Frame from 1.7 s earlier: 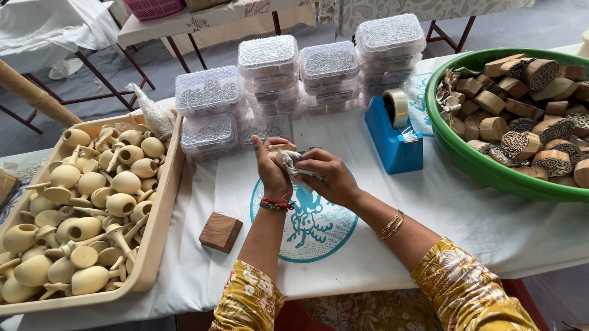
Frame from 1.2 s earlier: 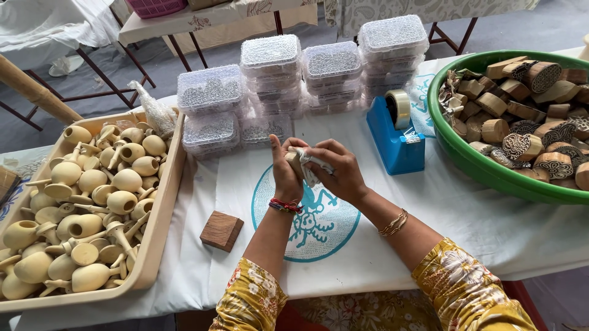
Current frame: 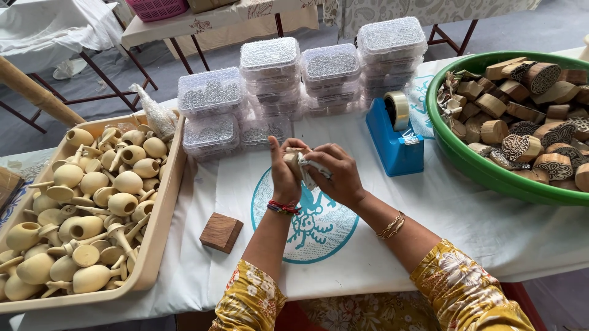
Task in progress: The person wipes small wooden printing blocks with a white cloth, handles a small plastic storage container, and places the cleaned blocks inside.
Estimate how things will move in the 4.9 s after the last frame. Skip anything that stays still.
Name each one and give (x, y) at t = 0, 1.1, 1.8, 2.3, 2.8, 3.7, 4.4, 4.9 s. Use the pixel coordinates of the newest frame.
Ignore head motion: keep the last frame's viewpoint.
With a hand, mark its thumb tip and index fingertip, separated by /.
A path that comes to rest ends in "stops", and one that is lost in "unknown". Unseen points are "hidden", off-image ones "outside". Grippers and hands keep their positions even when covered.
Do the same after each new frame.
carved wooden printing block: (294, 164) (304, 167) (292, 161) (309, 162) (296, 156) (302, 159) (305, 163) (295, 149)
small white wiping cloth: (310, 168) (318, 160) (305, 176) (326, 150) (311, 160) (313, 158) (319, 155) (314, 162)
left hand: (267, 140)/(301, 147) (281, 142)/(309, 152) (272, 139)/(297, 146) (302, 145)/(314, 140) (286, 139)/(301, 144) (296, 139)/(307, 139) (297, 141)/(304, 141) (281, 139)/(289, 131)
right hand: (305, 169)/(305, 158) (312, 160)/(313, 149) (303, 183)/(299, 173) (321, 149)/(319, 141) (310, 160)/(307, 149) stops

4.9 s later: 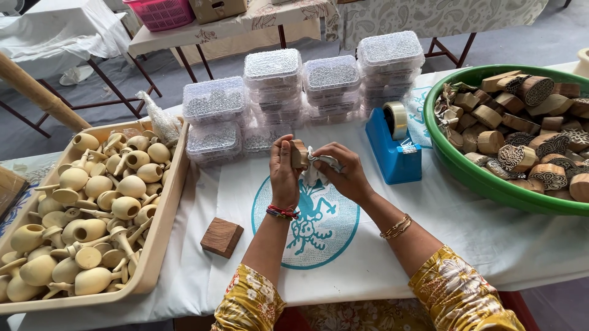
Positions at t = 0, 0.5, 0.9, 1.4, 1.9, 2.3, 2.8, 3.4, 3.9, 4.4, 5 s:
carved wooden printing block: (299, 154) (315, 161) (308, 164) (297, 154) (296, 165) (292, 170) (291, 183) stops
small white wiping cloth: (317, 168) (328, 154) (317, 164) (304, 178) (339, 149) (335, 152) (326, 164) (454, 115) (468, 140) (403, 144) (302, 204)
small clear plastic container: hidden hidden hidden hidden hidden hidden hidden hidden hidden (102, 286) (258, 273)
left hand: (284, 146)/(292, 138) (302, 148)/(310, 141) (298, 148)/(310, 148) (284, 144)/(292, 140) (302, 170)/(299, 158) (301, 170)/(288, 157) (281, 161)/(264, 147) (126, 168)/(124, 165) (210, 226)/(185, 214) (114, 303)/(78, 294) (241, 303)/(245, 252)
right hand: (315, 164)/(313, 155) (327, 153)/(329, 147) (314, 167)/(313, 159) (303, 187)/(300, 178) (336, 150)/(337, 144) (332, 153)/(332, 148) (319, 177)/(322, 159) (441, 120)/(452, 103) (455, 143)/(465, 134) (394, 146)/(400, 128) (302, 213)/(289, 195)

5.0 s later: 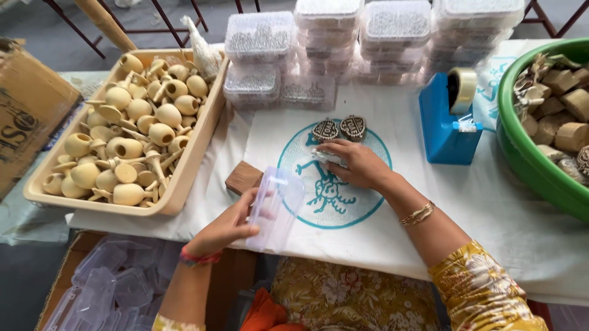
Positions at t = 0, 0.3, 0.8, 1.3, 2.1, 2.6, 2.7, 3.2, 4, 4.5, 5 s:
small white wiping cloth: (328, 157) (328, 166) (367, 118) (358, 119) (358, 117) (344, 130) (364, 117) (345, 138) (341, 138) (375, 114) (334, 142)
small clear plastic container: (275, 210) (257, 177) (319, 102) (343, 120) (356, 128) (358, 126) (358, 132) (348, 120) (340, 115) (357, 134) (338, 115)
left hand: (255, 229)/(267, 191) (250, 189)/(251, 172) (300, 115)/(321, 104) (318, 120)/(350, 116) (331, 126)/(359, 127) (327, 128)/(355, 129) (334, 128)/(361, 130) (321, 123)/(349, 114) (313, 121)/(341, 111) (335, 130)/(361, 133) (308, 117)/(342, 109)
right hand: (327, 166)/(317, 148) (328, 173)/(319, 154) (367, 123)/(370, 114) (358, 127)/(359, 114) (354, 130)/(350, 111) (340, 145)/(337, 130) (353, 129)/(354, 113) (338, 152)/(337, 135) (335, 149)/(337, 140) (365, 122)/(368, 107) (334, 156)/(329, 143)

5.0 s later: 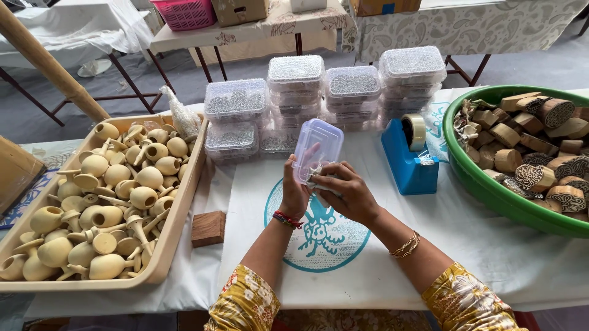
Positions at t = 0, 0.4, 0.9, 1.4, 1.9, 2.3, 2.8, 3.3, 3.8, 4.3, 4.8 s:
small white wiping cloth: (318, 177) (356, 149) (355, 151) (323, 181) (363, 149) (356, 154) (327, 180) (314, 183) (316, 182) (317, 179) (336, 159)
small clear plastic container: (317, 151) (327, 159) (339, 169) (330, 154) (340, 169) (331, 160) (305, 149) (316, 151) (327, 153) (327, 154) (332, 164)
left hand: (290, 155)/(319, 145) (299, 160)/(328, 150) (320, 166)/(340, 167) (303, 160)/(328, 152) (322, 169)/(341, 175) (308, 166)/(330, 158) (281, 156)/(304, 141) (289, 159)/(314, 145) (296, 158)/(323, 147) (301, 157)/(329, 151) (306, 160)/(329, 164)
right hand: (318, 191)/(313, 178) (349, 157)/(349, 146) (348, 157)/(348, 145) (319, 194)/(315, 183) (352, 153)/(353, 145) (346, 157)/(349, 147) (320, 183)/(321, 173) (313, 194)/(309, 185) (317, 192)/(311, 184) (319, 187)/(314, 178) (333, 168)/(330, 161)

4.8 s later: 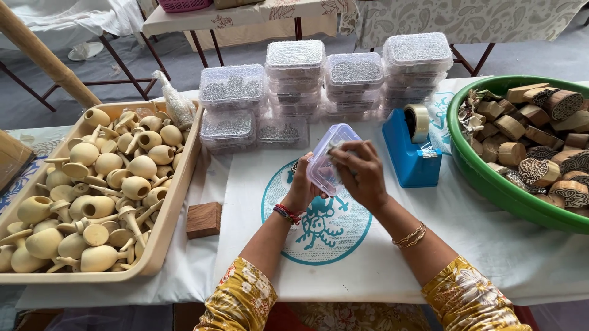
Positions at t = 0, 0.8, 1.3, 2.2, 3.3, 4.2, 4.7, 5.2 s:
small white wiping cloth: (337, 153) (326, 164) (353, 153) (342, 147) (334, 156) (338, 151) (353, 142) (335, 149)
small clear plastic container: (332, 157) (333, 161) (334, 159) (331, 166) (329, 160) (311, 148) (323, 154) (325, 168)
left hand: (306, 153)/(329, 158) (303, 154)/(329, 161) (303, 153)/(331, 146) (336, 180)/(324, 143) (323, 164)/(318, 140) (283, 146)/(292, 129) (307, 157)/(307, 135) (322, 164)/(323, 144)
right hand: (334, 162)/(330, 154) (326, 175)/(321, 166) (341, 156)/(346, 142) (341, 157)/(333, 152) (333, 163)/(324, 154) (338, 162)/(332, 159) (356, 149)/(349, 145) (339, 160)/(332, 155)

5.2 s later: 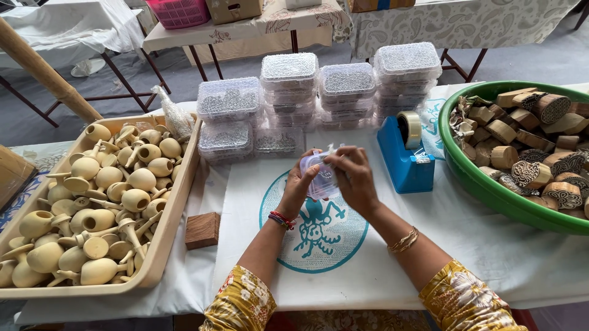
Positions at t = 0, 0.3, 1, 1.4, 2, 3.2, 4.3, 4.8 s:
small white wiping cloth: (329, 155) (326, 155) (320, 163) (346, 143) (334, 164) (346, 150) (311, 177) (318, 163)
small clear plastic container: (320, 174) (320, 175) (325, 175) (319, 166) (304, 154) (327, 166) (308, 151) (333, 162)
left hand: (317, 170)/(318, 151) (327, 181)/(320, 150) (321, 176)/(321, 154) (307, 164)/(310, 147) (290, 160)/(287, 140) (323, 171)/(317, 149) (276, 156)/(290, 138) (312, 167)/(318, 148)
right hand: (333, 166)/(327, 161) (330, 168)/(324, 163) (326, 174)/(319, 169) (344, 155)/(340, 148) (331, 169)/(331, 157) (344, 156)/(342, 150) (311, 189)/(306, 179) (323, 175)/(316, 165)

